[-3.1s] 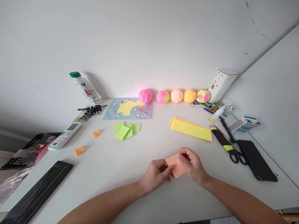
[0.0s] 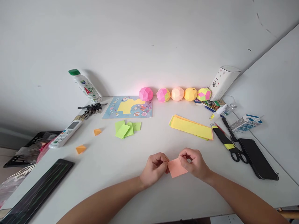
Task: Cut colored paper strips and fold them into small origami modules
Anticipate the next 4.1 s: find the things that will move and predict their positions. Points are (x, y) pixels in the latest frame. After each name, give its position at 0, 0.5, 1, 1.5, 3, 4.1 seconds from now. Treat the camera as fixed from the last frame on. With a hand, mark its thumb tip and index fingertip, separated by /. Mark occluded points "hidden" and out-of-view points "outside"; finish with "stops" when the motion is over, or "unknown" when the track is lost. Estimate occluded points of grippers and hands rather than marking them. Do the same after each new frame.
folded peach paper: (177, 167) (173, 159) (171, 157) (176, 152) (133, 130) (127, 131)
left hand: (168, 161)/(164, 166) (173, 162)/(170, 166) (174, 163)/(172, 170) (172, 161)/(167, 164) (128, 128)/(127, 138) (156, 147)/(158, 135)
right hand: (181, 158)/(184, 162) (176, 159)/(176, 159) (174, 164)/(173, 166) (181, 159)/(183, 160) (188, 135)/(186, 130) (191, 131)/(189, 135)

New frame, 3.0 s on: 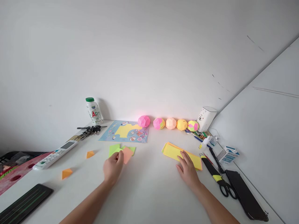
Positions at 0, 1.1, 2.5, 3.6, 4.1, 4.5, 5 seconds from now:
yellow paper strip: (181, 156) (182, 157) (159, 186) (158, 198) stops
left hand: (123, 153)/(120, 163) (146, 176)/(150, 162) (155, 177)/(162, 175) (158, 182)/(159, 186) (158, 183)/(160, 186) (158, 182)/(159, 187) (157, 180)/(158, 186)
right hand: (178, 163)/(176, 158) (181, 159)/(179, 164) (165, 184)/(171, 193) (164, 187)/(162, 188) (163, 187)/(162, 190) stops

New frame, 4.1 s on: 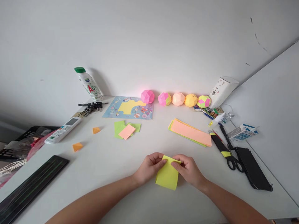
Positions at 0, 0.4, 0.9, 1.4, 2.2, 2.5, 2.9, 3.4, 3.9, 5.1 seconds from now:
yellow paper strip: (168, 173) (168, 173) (167, 174) (167, 175) (167, 172) (166, 171) (166, 172) (166, 172) (167, 181) (172, 175)
left hand: (167, 159)/(168, 161) (166, 158)/(167, 162) (166, 157)/(166, 161) (165, 157)/(166, 161) (164, 155)/(163, 158) (164, 155)/(163, 158) (163, 155)/(163, 158) (164, 155)/(163, 158) (168, 161)/(168, 165) (170, 166)/(168, 172)
right hand: (172, 162)/(171, 164) (172, 162)/(171, 164) (173, 162)/(170, 165) (173, 162)/(170, 166) (174, 160)/(172, 163) (174, 160)/(172, 164) (174, 160)/(172, 164) (174, 160)/(173, 165) (172, 164)/(171, 168) (179, 158)/(179, 163)

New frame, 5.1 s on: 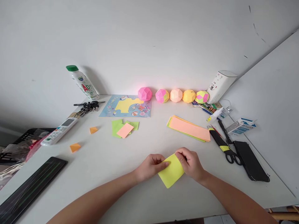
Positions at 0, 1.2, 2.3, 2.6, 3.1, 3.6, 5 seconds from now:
yellow paper strip: (171, 171) (174, 158) (174, 156) (175, 153) (171, 164) (171, 187) (173, 174)
left hand: (169, 162)/(167, 168) (167, 158)/(164, 162) (171, 168)/(165, 176) (167, 157)/(168, 166) (163, 153)/(162, 161) (166, 169)/(160, 175) (164, 158)/(164, 159)
right hand: (177, 154)/(178, 159) (186, 144)/(184, 149) (186, 145)/(184, 148) (187, 145)/(186, 149) (177, 153)/(176, 149) (170, 168)/(171, 170) (176, 159)/(179, 164)

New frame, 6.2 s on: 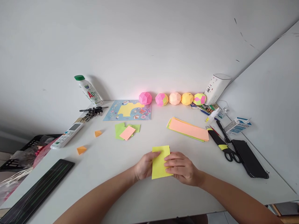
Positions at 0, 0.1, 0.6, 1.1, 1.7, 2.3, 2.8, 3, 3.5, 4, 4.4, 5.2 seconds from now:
yellow paper strip: (161, 162) (161, 161) (164, 159) (165, 163) (166, 168) (167, 167) (168, 170) (168, 170) (169, 168) (169, 168) (169, 170) (166, 160)
left hand: (162, 151)/(172, 154) (163, 153)/(171, 154) (158, 147)/(175, 160) (169, 163)/(176, 168) (167, 155)/(175, 172) (170, 161)/(172, 167) (172, 165)/(173, 173) (172, 166)/(173, 173) (171, 164)/(173, 169) (171, 164)/(173, 170) (171, 165)/(173, 172) (164, 153)/(176, 157)
right hand: (171, 173)/(166, 174) (169, 171)/(166, 172) (171, 158)/(170, 159) (171, 160)/(173, 162) (170, 162)/(167, 166) (171, 159)/(170, 165) (170, 161)/(169, 167) (170, 161)/(170, 168) (171, 158)/(171, 165) (171, 159)/(175, 168) (170, 159)/(172, 165) (171, 163)/(170, 165)

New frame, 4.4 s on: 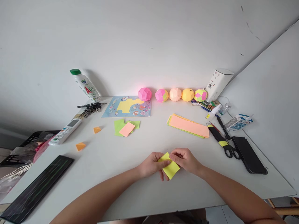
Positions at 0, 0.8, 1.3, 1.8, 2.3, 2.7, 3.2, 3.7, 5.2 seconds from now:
yellow paper strip: (169, 166) (166, 157) (168, 157) (170, 162) (167, 162) (165, 164) (167, 170) (169, 171) (171, 165)
left hand: (171, 161)/(173, 169) (164, 150)/(176, 153) (167, 154)/(176, 156) (171, 163)/(175, 159) (165, 150)/(173, 155) (163, 168)/(173, 160) (161, 176)/(177, 166) (164, 178)/(179, 169) (172, 166)/(177, 167)
right hand: (170, 156)/(172, 161) (171, 160)/(170, 161) (172, 156)/(174, 161) (177, 147)/(178, 152) (169, 177)/(170, 178) (169, 164)/(167, 167) (169, 162)/(164, 164) (168, 161)/(165, 161) (170, 157)/(171, 161)

